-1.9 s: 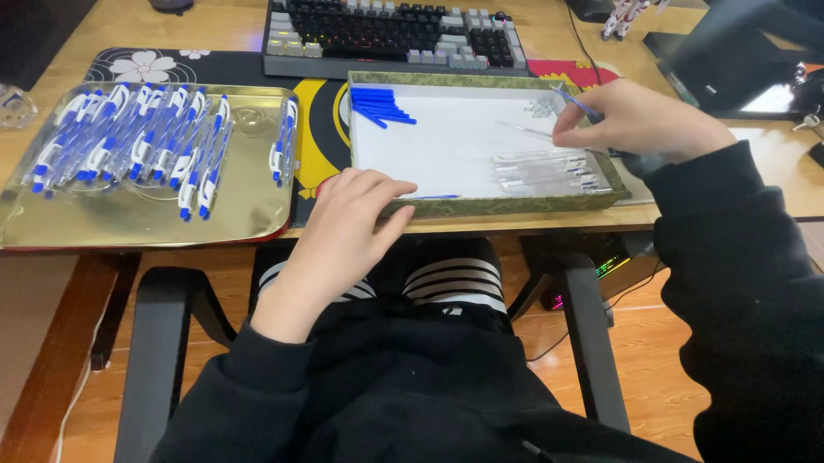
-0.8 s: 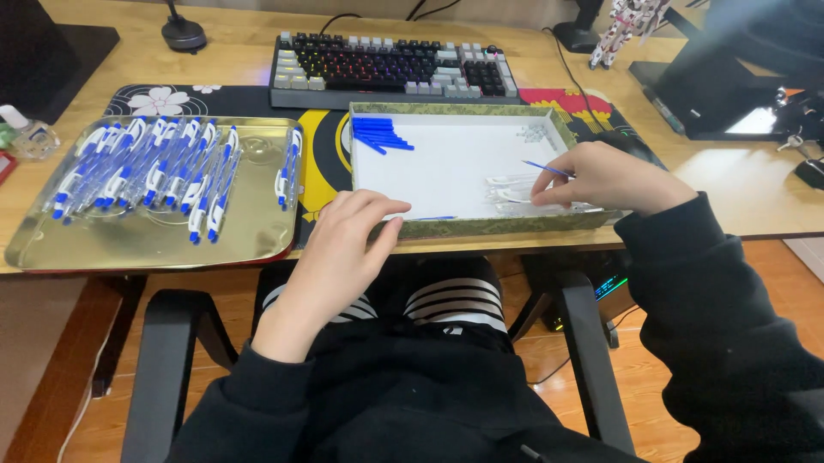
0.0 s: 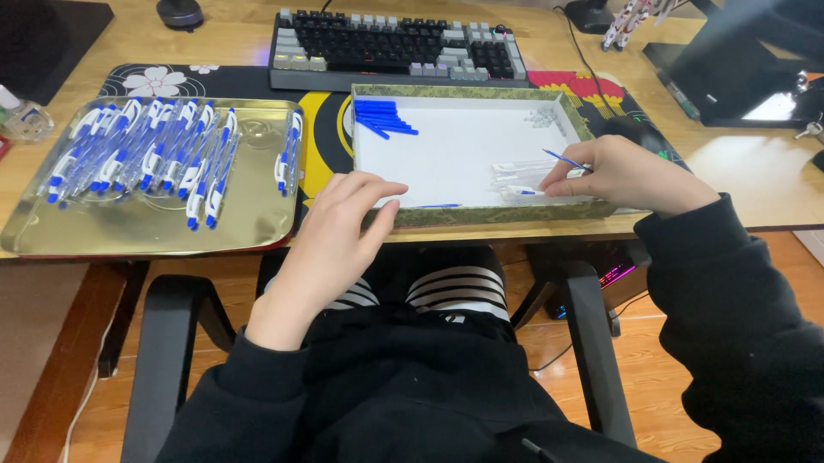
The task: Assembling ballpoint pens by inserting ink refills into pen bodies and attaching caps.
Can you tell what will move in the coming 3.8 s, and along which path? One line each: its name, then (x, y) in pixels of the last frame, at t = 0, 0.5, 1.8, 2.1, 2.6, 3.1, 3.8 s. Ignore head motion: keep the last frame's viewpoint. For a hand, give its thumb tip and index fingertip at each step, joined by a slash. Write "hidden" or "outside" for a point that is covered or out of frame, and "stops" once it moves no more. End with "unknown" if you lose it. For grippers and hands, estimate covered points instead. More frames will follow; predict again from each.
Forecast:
thin blue ink refill: (572, 162) (573, 163) (568, 127) (592, 150) (534, 176) (473, 203) (477, 197)
clear ballpoint pen with white clip: (223, 179) (223, 179) (214, 184) (266, 110) (447, 217) (395, 193) (425, 207)
blue plastic pen plunger: hidden hidden hidden hidden (411, 233) (341, 167) (380, 173)
left hand: (393, 208)/(406, 192) (390, 205)/(404, 188) (219, 181)/(215, 176) (257, 139)/(259, 135) (434, 228)/(455, 201) (400, 184)/(403, 176) (430, 204)/(429, 176)
right hand: (549, 193)/(547, 196) (546, 191)/(548, 195) (548, 127)/(522, 142) (572, 139)/(535, 154) (513, 159)/(493, 139) (452, 189)/(428, 168) (449, 191)/(432, 186)

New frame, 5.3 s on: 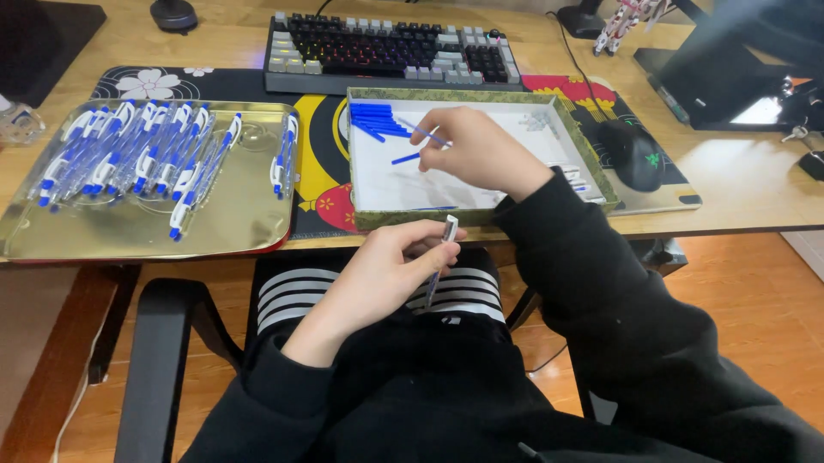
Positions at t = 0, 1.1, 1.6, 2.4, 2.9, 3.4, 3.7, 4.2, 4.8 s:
thin blue ink refill: (427, 135) (387, 85) (377, 83) (412, 69) (388, 152) (419, 51) (466, 21) (451, 46) (492, 58)
clear ballpoint pen with white clip: (439, 261) (437, 252) (436, 251) (421, 249) (341, 155) (382, 96) (415, 57) (462, 95) (511, 82)
blue plastic pen plunger: (407, 158) (388, 123) (384, 120) hidden hidden hidden hidden hidden hidden
thin blue ink refill: hidden hidden hidden hidden hidden hidden (364, 139) (381, 117) (413, 186)
left hand: (456, 245)/(463, 236) (451, 250)/(462, 238) (451, 250)/(462, 239) (427, 225)/(433, 216) (310, 151)/(298, 137) (337, 165)/(345, 160) (345, 170)/(356, 171) (348, 168)/(359, 173) (366, 188)/(371, 194)
right hand: (426, 153)/(416, 145) (395, 105)/(392, 112) (382, 100)/(387, 109) (409, 85)/(409, 102) (357, 179)/(371, 189) (377, 96)/(366, 94) (422, 27)/(426, 62) (439, 57)/(411, 69) (492, 72)/(502, 99)

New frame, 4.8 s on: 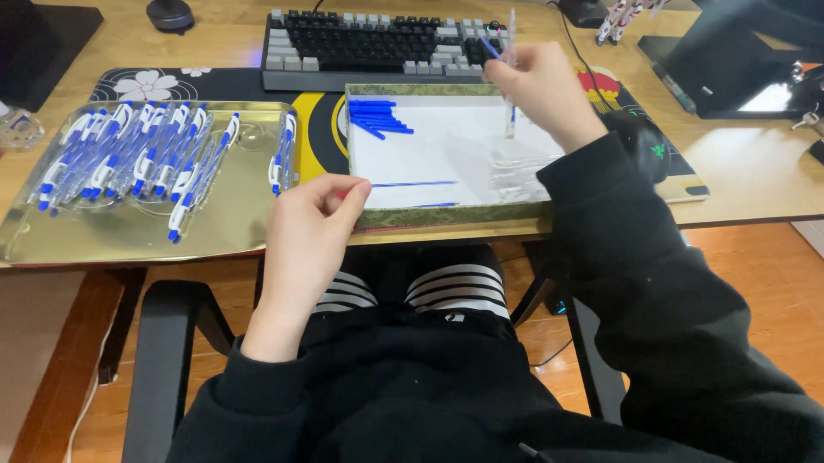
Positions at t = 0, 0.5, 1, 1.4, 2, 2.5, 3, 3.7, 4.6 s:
thin blue ink refill: (492, 50) (560, 76) (555, 82) (542, 36) (461, 83) (422, 185) (441, 206) (441, 206) (433, 204)
clear ballpoint pen with white clip: (511, 75) (578, 90) (569, 91) (564, 66) (488, 101) (426, 166) (466, 93) (555, 108) (546, 138)
left hand: (365, 187)/(370, 192) (357, 193)/(369, 192) (357, 193)/(371, 191) (365, 190)/(376, 180) (428, 221)/(412, 213) (420, 221)/(414, 209) (432, 221)/(416, 206) (446, 213)/(411, 220) (420, 199)/(414, 208)
right hand: (492, 64)/(502, 92) (558, 85)/(569, 103) (555, 88)/(570, 107) (547, 49)/(532, 68) (454, 92)/(451, 97) (407, 157)/(416, 190) (445, 90)/(443, 117) (553, 107)/(550, 108) (550, 146)/(552, 149)

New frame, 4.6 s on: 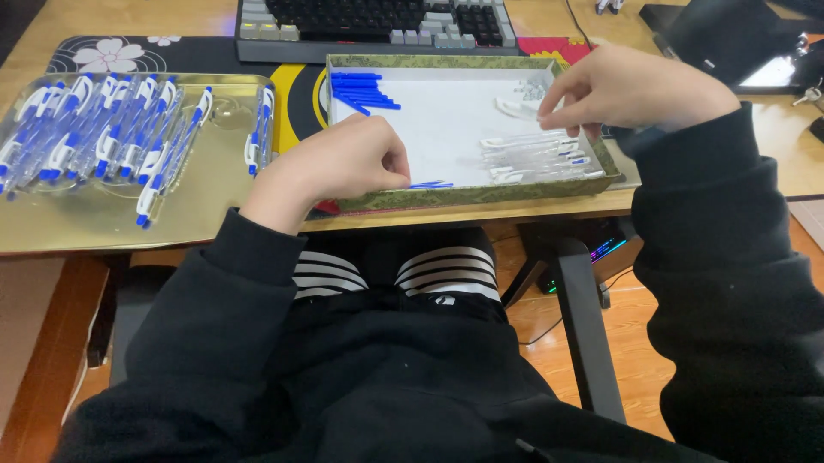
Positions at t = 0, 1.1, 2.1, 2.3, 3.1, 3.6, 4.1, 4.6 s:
thin blue ink refill: (418, 185) (418, 152) (410, 131) (414, 132) (421, 138) (449, 127) (526, 156) (452, 163)
clear ballpoint pen with white clip: (538, 114) (534, 148) (534, 170) (535, 168) hidden hidden hidden hidden
left hand: (404, 181)/(398, 190) (410, 155)/(413, 161) (410, 128)/(414, 128) (414, 129)/(418, 129) (422, 137)/(427, 139) (433, 143)/(438, 149) (149, 123)/(147, 115) (249, 133)/(239, 128)
right hand: (542, 123)/(544, 127) (549, 143)/(544, 146) (550, 149)/(545, 150) (551, 162)/(552, 162) (556, 132)/(547, 132) (440, 123)/(416, 116) (491, 76)/(511, 141) (417, 139)/(429, 181)

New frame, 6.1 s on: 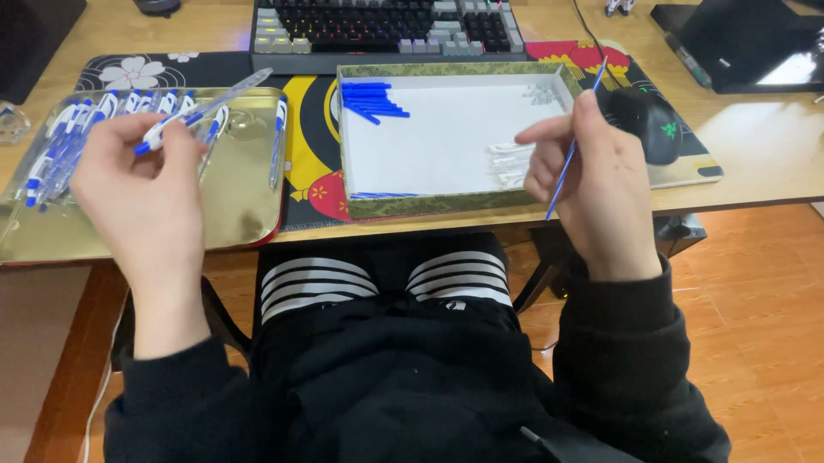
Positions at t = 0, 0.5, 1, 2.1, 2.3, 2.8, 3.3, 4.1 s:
thin blue ink refill: (575, 139) (503, 168) (455, 183) (459, 164) (510, 150) (446, 47) (397, 75) (339, 108)
clear ballpoint pen with white clip: (203, 111) (418, 185) (391, 178) (423, 237) (433, 230) (437, 256) stops
blue plastic pen plunger: (142, 149) (355, 142) (335, 145) (443, 178) (460, 191) (398, 76) (353, 102) hidden
left hand: (173, 128)/(169, 121) (397, 166)/(399, 157) (378, 165)/(379, 149) (441, 218)/(429, 201) (451, 232)/(443, 214) (446, 238)/(459, 229) stops
right hand: (582, 96)/(518, 143) (482, 150)/(452, 168) (428, 177)/(411, 174) (452, 161)/(426, 172) (464, 161)/(447, 170) (413, 78)/(417, 60) (358, 108)/(369, 111) (347, 123)/(351, 108)

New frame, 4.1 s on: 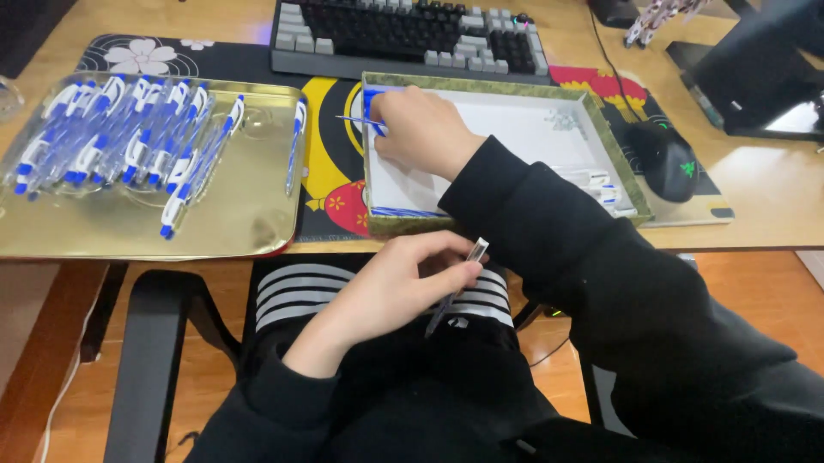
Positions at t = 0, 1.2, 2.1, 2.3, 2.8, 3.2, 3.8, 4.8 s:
thin blue ink refill: (364, 121) (370, 122) (369, 126) (365, 124) (367, 125) (371, 125) (434, 123) (606, 39)
clear ballpoint pen with white clip: (456, 288) (451, 282) (457, 281) (455, 282) (453, 289) (455, 287) (393, 211) (532, 37)
left hand: (478, 268)/(487, 266) (472, 260)/(478, 268) (476, 256)/(483, 265) (475, 260)/(483, 267) (478, 267)/(485, 261) (475, 269)/(487, 272) (374, 177)/(374, 146) (387, 180)/(399, 179)
right hand: (372, 137)/(376, 122) (383, 127)/(372, 120) (381, 126)/(375, 127) (379, 132)/(374, 126) (380, 140)/(373, 131) (372, 138)/(375, 118) (397, 136)/(428, 181) outside/(588, 12)

